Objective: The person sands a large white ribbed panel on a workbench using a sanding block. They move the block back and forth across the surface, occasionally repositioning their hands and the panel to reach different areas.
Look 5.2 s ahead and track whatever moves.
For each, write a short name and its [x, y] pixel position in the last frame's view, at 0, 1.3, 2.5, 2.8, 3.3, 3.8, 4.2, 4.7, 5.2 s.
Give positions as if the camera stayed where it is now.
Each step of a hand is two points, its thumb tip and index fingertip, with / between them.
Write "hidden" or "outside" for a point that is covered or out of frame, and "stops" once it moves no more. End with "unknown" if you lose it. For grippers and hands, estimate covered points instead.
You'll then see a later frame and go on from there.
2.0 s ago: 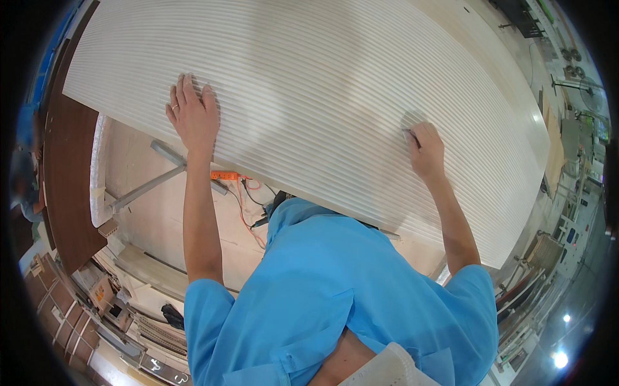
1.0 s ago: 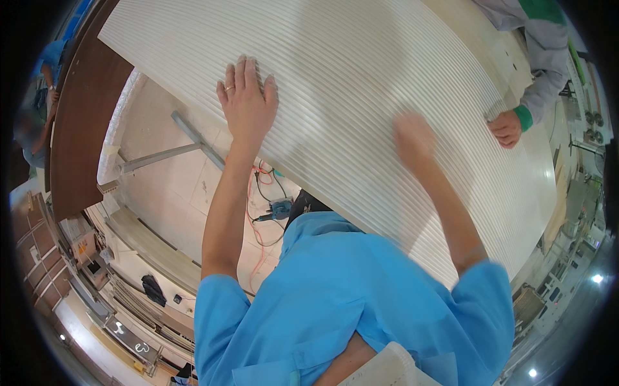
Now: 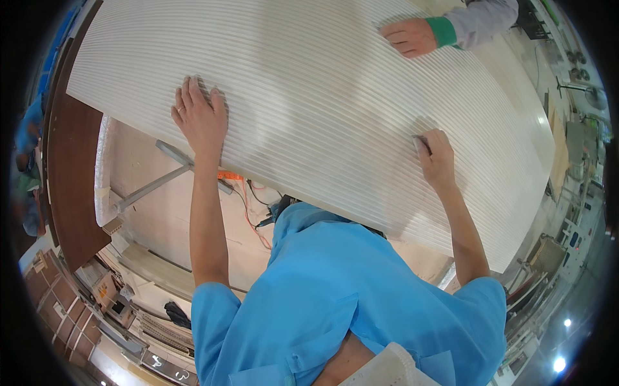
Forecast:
folded purple sandpaper piece: [421, 143] [428, 147] [228, 48] [318, 86] [386, 112] [233, 40] [385, 111] [393, 114] [401, 117]
right hand: [417, 142]/[420, 139] [427, 142]/[425, 137] [236, 59]/[235, 56] [326, 98]/[320, 90] [389, 113]/[388, 110] [244, 48]/[238, 46] [387, 112]/[385, 108] [362, 101]/[353, 91] [403, 117]/[401, 113]

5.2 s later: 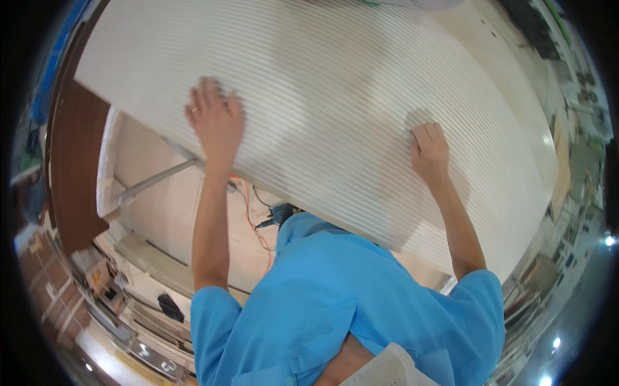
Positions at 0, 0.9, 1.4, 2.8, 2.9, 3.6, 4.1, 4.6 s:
folded purple sandpaper piece: [413, 136] [405, 127] [356, 90] [415, 127] [324, 66] [423, 138] [328, 65] [394, 105]
right hand: [415, 135]/[413, 132] [406, 127]/[402, 119] [361, 102]/[357, 95] [410, 122]/[406, 115] [329, 69]/[324, 63] [425, 136]/[423, 132] [335, 68]/[332, 63] [393, 105]/[387, 97]

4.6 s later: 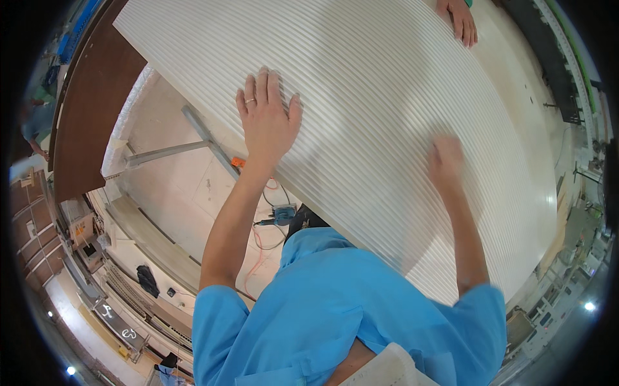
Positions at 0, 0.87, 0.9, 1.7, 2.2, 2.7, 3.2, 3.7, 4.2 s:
folded purple sandpaper piece: [433, 147] [448, 167] [450, 165] [375, 64] [356, 55] [351, 51] [371, 71] [436, 167] [439, 140]
small dark sandpaper scrap: hidden hidden hidden hidden hidden hidden hidden [410, 184] [361, 125]
left hand: [295, 97]/[273, 73] [291, 101]/[268, 75] [291, 101]/[269, 75] [293, 97]/[272, 71] [295, 95]/[274, 70] [297, 97]/[275, 73] [293, 98]/[275, 73] [419, 165]/[419, 181] [368, 104]/[370, 116]
right hand: [433, 146]/[429, 137] [444, 161]/[444, 159] [448, 164]/[448, 163] [378, 68]/[371, 59] [361, 59]/[359, 53] [362, 61]/[359, 52] [373, 75]/[373, 67] [439, 165]/[452, 148] [437, 142]/[438, 137]

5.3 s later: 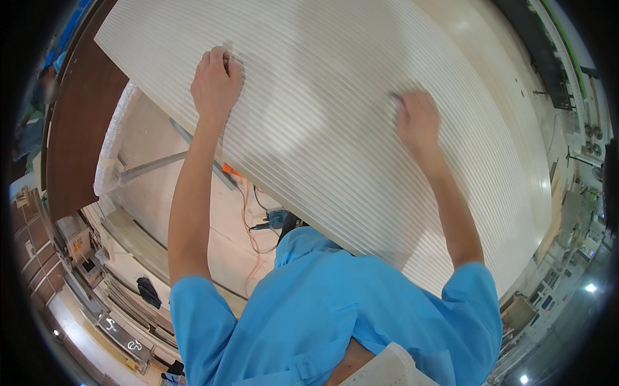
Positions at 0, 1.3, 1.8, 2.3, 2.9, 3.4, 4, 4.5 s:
folded purple sandpaper piece: [398, 102] [426, 134] [428, 130] [294, 14] [297, 16] [436, 126] [303, 15] [328, 27]
right hand: [403, 102]/[403, 99] [425, 130]/[424, 127] [431, 132]/[433, 131] [306, 23]/[304, 21] [315, 25]/[315, 24] [435, 125]/[436, 122] [311, 19]/[313, 19] [337, 37]/[332, 33]

